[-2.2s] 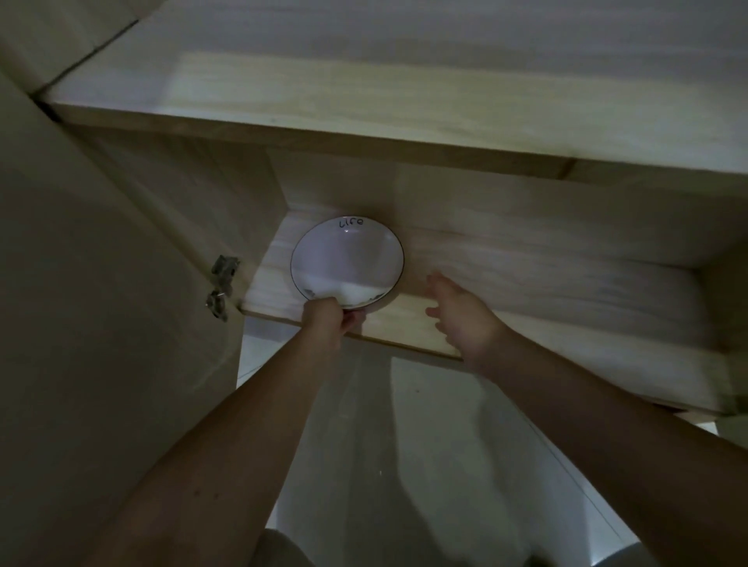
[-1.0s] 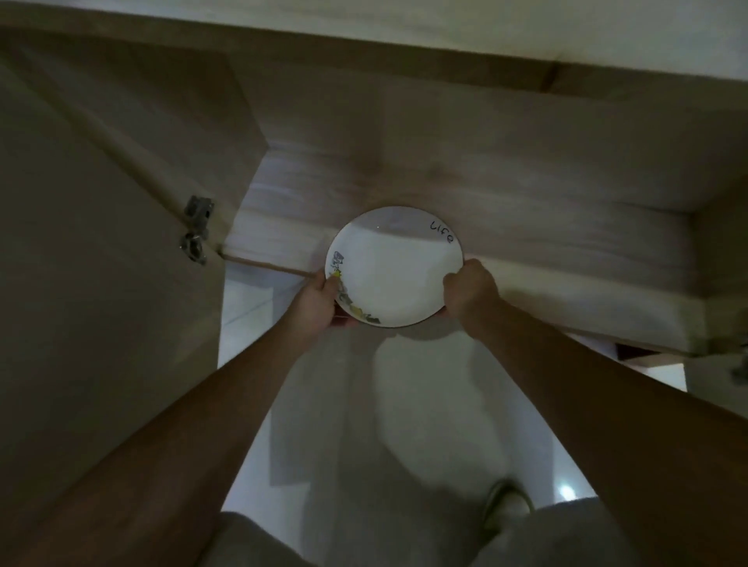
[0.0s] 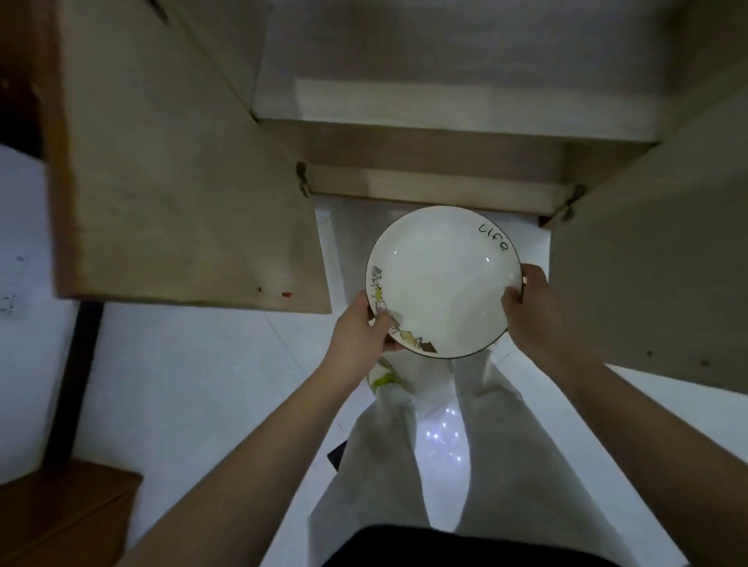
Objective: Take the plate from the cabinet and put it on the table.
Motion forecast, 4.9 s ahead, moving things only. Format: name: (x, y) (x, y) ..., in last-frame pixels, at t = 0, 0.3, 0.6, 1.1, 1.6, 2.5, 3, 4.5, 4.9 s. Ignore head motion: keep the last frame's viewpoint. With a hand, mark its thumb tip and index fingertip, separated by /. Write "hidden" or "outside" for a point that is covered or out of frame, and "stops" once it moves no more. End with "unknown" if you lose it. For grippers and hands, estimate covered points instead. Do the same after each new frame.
white plate with cartoon print and 'Life' lettering: (444, 282) (513, 394) outside outside hidden hidden hidden hidden hidden
left hand: (385, 313)/(390, 297) (400, 423)/(420, 399) outside outside unknown
right hand: (513, 288)/(511, 271) (617, 429)/(599, 375) outside unknown

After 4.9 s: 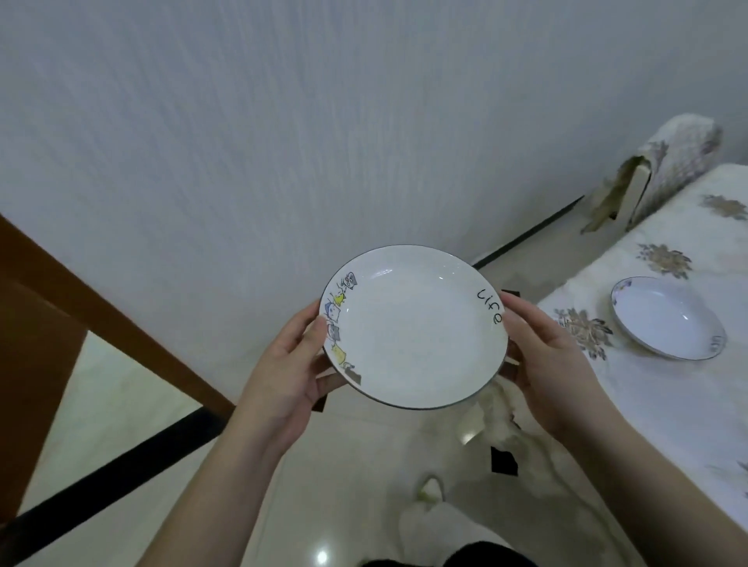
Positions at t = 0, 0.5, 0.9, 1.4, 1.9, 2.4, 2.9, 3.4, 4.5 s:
white plate with cartoon print and 'Life' lettering: (414, 326) (474, 218) (484, 164) (549, 132) (664, 108) outside outside outside outside
left hand: (326, 320)/(339, 302) (420, 188)/(430, 178) (440, 133)/(449, 128) (513, 92)/(525, 89) (636, 64)/(648, 65) (742, 35)/outside outside outside outside
right hand: (503, 310)/(485, 292) (541, 205)/(532, 193) (538, 151)/(533, 145) (602, 113)/(603, 108) (723, 87)/(727, 83) outside outside outside outside

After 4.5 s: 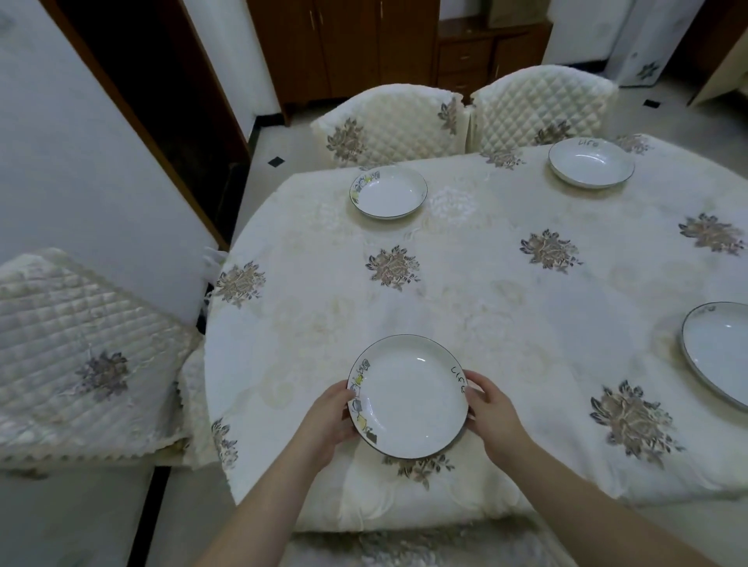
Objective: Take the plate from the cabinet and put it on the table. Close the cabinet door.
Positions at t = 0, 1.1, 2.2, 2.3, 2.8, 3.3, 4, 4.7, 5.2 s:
left hand: (362, 395)/(374, 388) (371, 422)/(379, 420) (562, 505)/(551, 479) (610, 506)/(593, 470) outside outside outside outside outside
right hand: (466, 387)/(458, 374) (471, 403)/(476, 392) (737, 549)/(721, 500) outside outside outside outside outside outside

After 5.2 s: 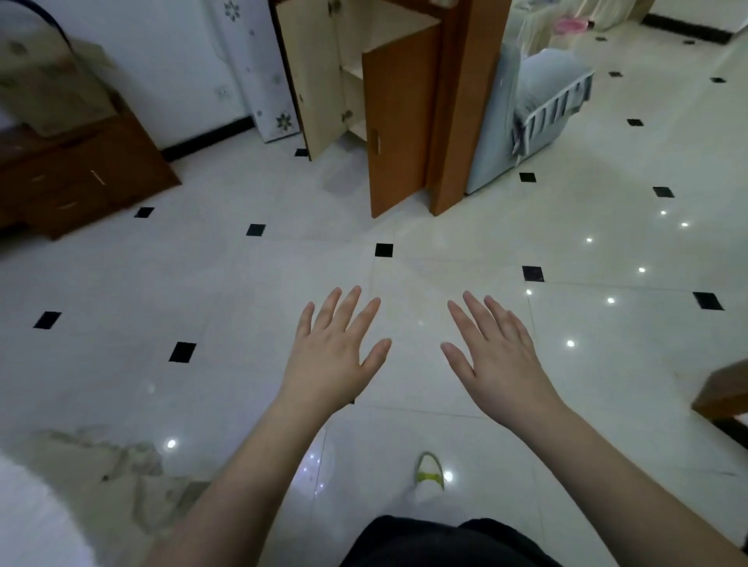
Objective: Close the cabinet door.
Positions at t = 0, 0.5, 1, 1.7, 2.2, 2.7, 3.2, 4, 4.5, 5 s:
brown wooden cabinet door with pale inner face: (312, 72) (312, 72) (312, 72) (312, 72) (312, 72) (312, 72) (312, 72) (303, 8) (318, 6) (331, 12)
brown wooden cabinet door with pale inner face: (400, 119) (400, 119) (400, 119) (400, 119) (400, 119) (424, 140) (427, 131) (430, 123) (434, 120) (440, 123)
left hand: (385, 337)/(375, 292) (317, 203)/(305, 190) (252, 120)/(248, 109) (291, 43)/(290, 32) (297, 32)/(301, 27) (297, 17)/(305, 17) (313, 7)/(319, 8) (293, 11)/(295, 1) (327, 11)/(320, 7) (350, 14)/(339, 13)
right hand: (450, 341)/(453, 301) (368, 180)/(369, 164) (292, 111)/(302, 101) (330, 47)/(340, 39) (344, 43)/(357, 34) (350, 53)/(363, 44) (338, 36)/(349, 35) (348, 26)/(362, 10) (356, 16)/(367, 4) (361, 27)/(374, 17)

